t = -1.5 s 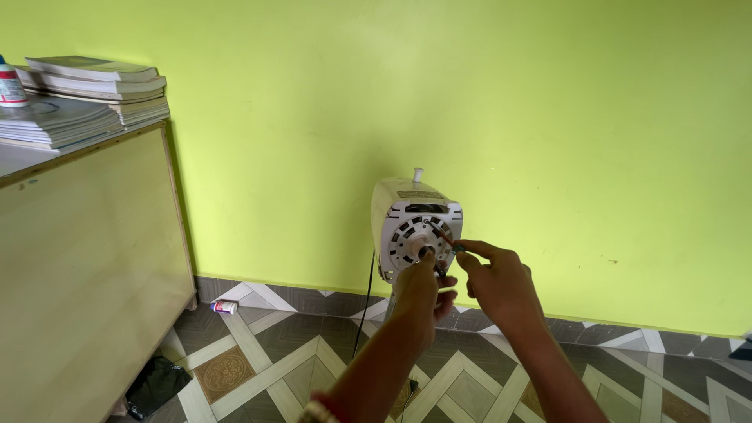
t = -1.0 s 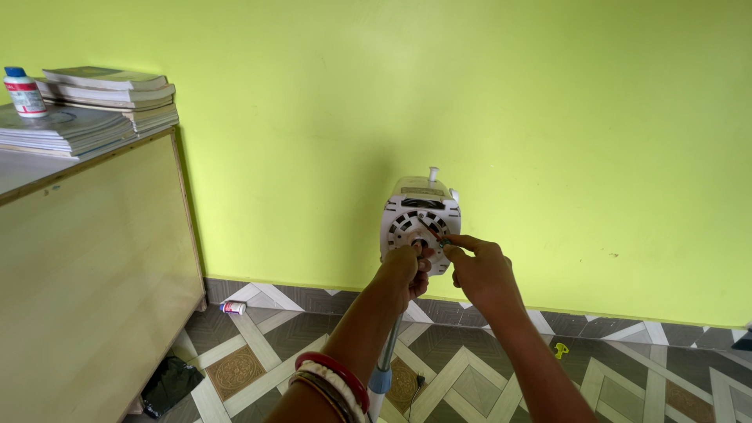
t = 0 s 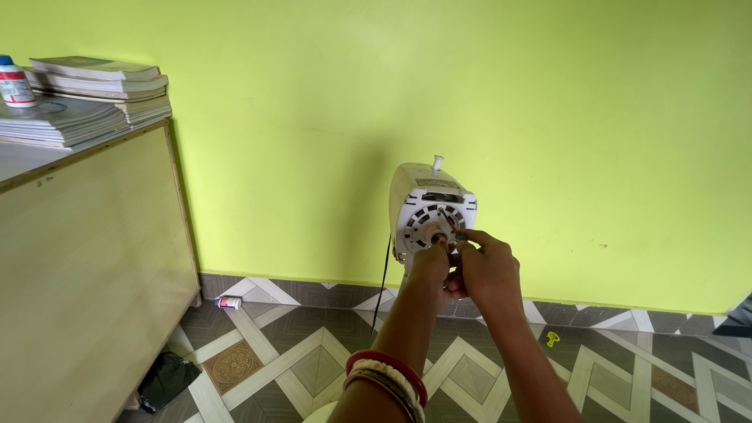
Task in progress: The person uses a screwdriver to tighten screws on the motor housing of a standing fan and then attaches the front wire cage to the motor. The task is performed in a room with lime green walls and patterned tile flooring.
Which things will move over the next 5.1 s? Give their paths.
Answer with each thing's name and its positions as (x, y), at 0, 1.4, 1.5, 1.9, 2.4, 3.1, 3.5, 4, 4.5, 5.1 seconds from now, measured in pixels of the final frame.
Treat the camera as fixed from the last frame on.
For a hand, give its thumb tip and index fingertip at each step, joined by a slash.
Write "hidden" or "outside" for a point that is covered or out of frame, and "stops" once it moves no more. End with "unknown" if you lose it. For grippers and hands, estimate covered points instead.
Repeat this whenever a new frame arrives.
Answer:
green-handled screwdriver: (457, 233) (455, 220) (453, 216) (463, 223) (453, 220) (450, 222) (460, 214) (466, 229) (466, 222) (459, 226)
white standing fan: (432, 220) (423, 208) stops
left hand: (440, 241)/(456, 248) (430, 217)/(425, 233) (443, 204)/(437, 231) (453, 203)/(451, 221) (453, 209)/(449, 224) (451, 210)/(449, 226) (443, 210)/(439, 223) (456, 213)/(461, 222) (456, 217)/(461, 219) (455, 217)/(450, 223)
right hand: (462, 245)/(456, 235) (456, 232)/(467, 221) (457, 232)/(463, 215) (472, 230)/(487, 233) (459, 233)/(474, 231) (462, 234)/(461, 220) (472, 227)/(467, 211) (461, 234)/(479, 220) (469, 231)/(488, 233) (462, 239)/(475, 220)

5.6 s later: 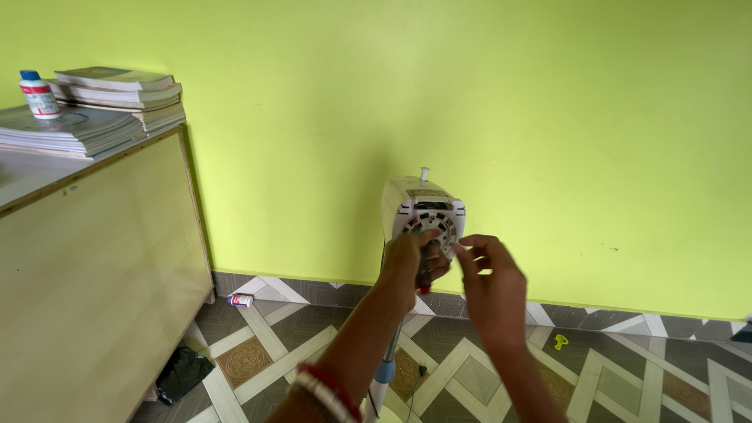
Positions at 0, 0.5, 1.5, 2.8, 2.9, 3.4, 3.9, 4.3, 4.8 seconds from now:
green-handled screwdriver: (424, 268) (385, 270) (419, 188) stops
left hand: (425, 235)/(436, 235) (390, 279)/(408, 277) (416, 198)/(410, 192) (404, 200)/(410, 188) stops
right hand: (454, 251)/(462, 244) (426, 216)/(438, 225) (434, 210)/(438, 219) (426, 211)/(437, 219) stops

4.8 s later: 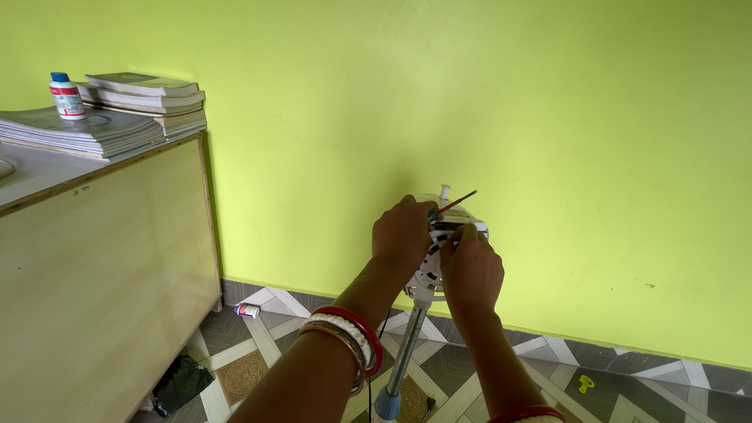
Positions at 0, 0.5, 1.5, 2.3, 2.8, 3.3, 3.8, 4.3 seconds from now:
small metal screw: hidden hidden hidden hidden (490, 270) (467, 274) (465, 264) (482, 293)
left hand: (424, 225)/(434, 211) (424, 226)/(432, 217) (423, 226)/(433, 214) (425, 226)/(433, 214) (418, 227)/(433, 207) (432, 224)/(424, 205) (443, 238)/(425, 208) (444, 241)/(427, 213)
right hand: (448, 239)/(456, 242) (447, 239)/(458, 244) (448, 237)/(458, 245) (448, 242)/(459, 245) (494, 272)/(494, 276) (471, 277)/(469, 281) (467, 268)/(471, 271) (485, 295)/(480, 294)

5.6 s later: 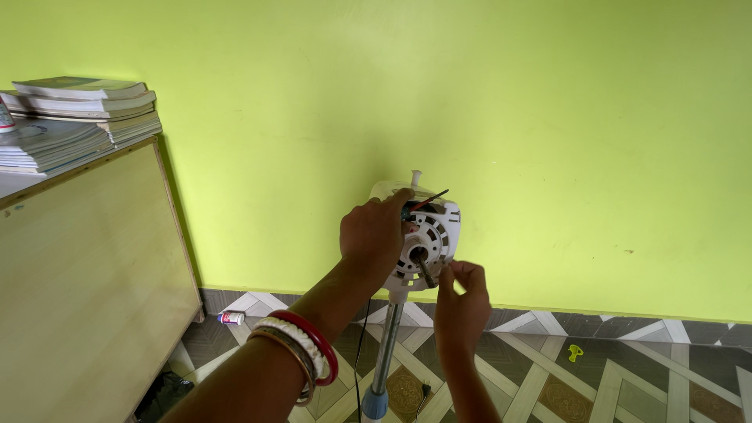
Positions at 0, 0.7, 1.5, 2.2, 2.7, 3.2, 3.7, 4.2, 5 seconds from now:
green-handled screwdriver: (415, 208) (417, 207) (418, 207) (419, 206) (419, 208) (425, 206) (431, 198) (438, 198) (432, 209)
small metal screw: (445, 263) (438, 249) hidden hidden hidden hidden (447, 233) (453, 245) (434, 250)
left hand: (413, 224)/(407, 196) (412, 225)/(407, 195) (413, 224)/(408, 195) (411, 225)/(407, 194) (413, 226)/(408, 194) (417, 220)/(414, 184) (455, 222)/(440, 231) (444, 216)/(439, 223) (414, 230)/(427, 201)
right hand: (444, 266)/(448, 267) (440, 253)/(445, 253) (437, 251)/(445, 250) (447, 250)/(446, 246) (440, 250)/(443, 253) (446, 254)/(452, 255) (451, 241)/(458, 238) (458, 250)/(458, 245) (439, 252)/(440, 251)

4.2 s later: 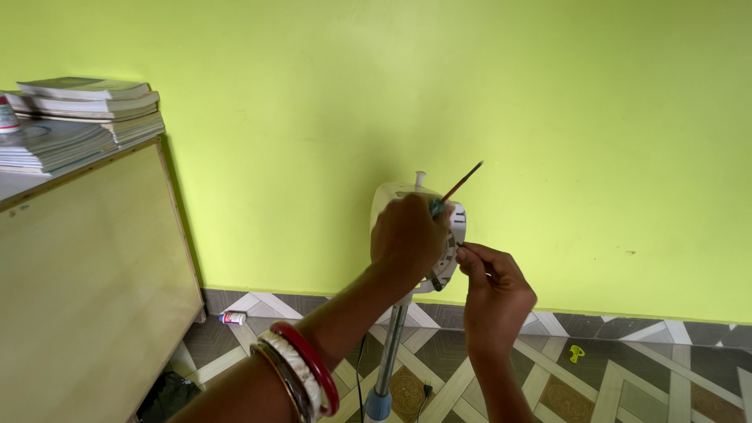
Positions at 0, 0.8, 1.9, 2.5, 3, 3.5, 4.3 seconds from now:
green-handled screwdriver: (444, 199) (437, 209) (443, 211) (441, 212) (422, 151) (489, 272) (467, 286)
white standing fan: (424, 234) (426, 240) (423, 241) (427, 238) (412, 246) (409, 236) (419, 235)
small metal screw: (459, 246) (439, 251) hidden hidden hidden hidden (429, 256)
left hand: (450, 216)/(444, 223) (420, 230)/(433, 202) (420, 231)/(425, 208) (420, 230)/(427, 206) (438, 157)/(438, 156) (432, 240)/(427, 259) (432, 263)/(433, 281)
right hand: (465, 250)/(465, 245) (445, 253)/(446, 251) (447, 255)/(445, 252) (447, 257)/(448, 255) (463, 235)/(460, 215) (508, 290)/(505, 285) (471, 302)/(479, 295)

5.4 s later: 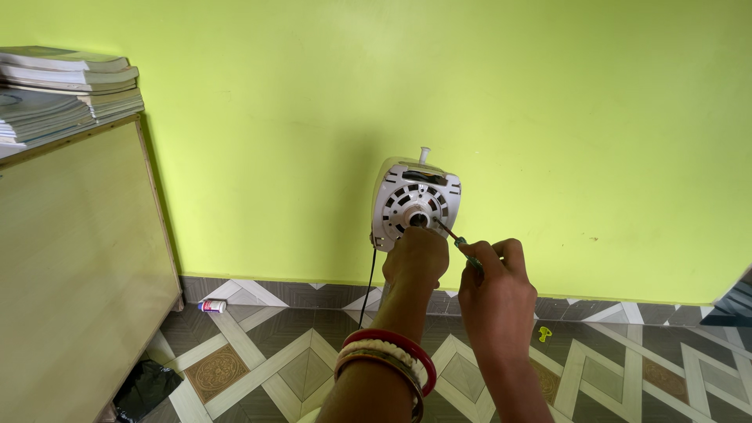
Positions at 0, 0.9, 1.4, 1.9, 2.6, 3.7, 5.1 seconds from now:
green-handled screwdriver: (461, 243) (448, 241) (449, 242) (447, 243) (441, 233) (451, 246) (459, 250)
left hand: (428, 238)/(429, 257) (430, 240)/(431, 260) (427, 238)/(430, 259) (427, 239)/(427, 259) (430, 241)/(421, 252) (444, 233)/(452, 246) (422, 225)/(427, 228)
right hand: (475, 264)/(466, 251) (461, 263)/(455, 253) (462, 247)/(466, 254) (452, 250)/(459, 246) (451, 243)/(460, 245) (462, 244)/(454, 247) (466, 263)/(469, 252)

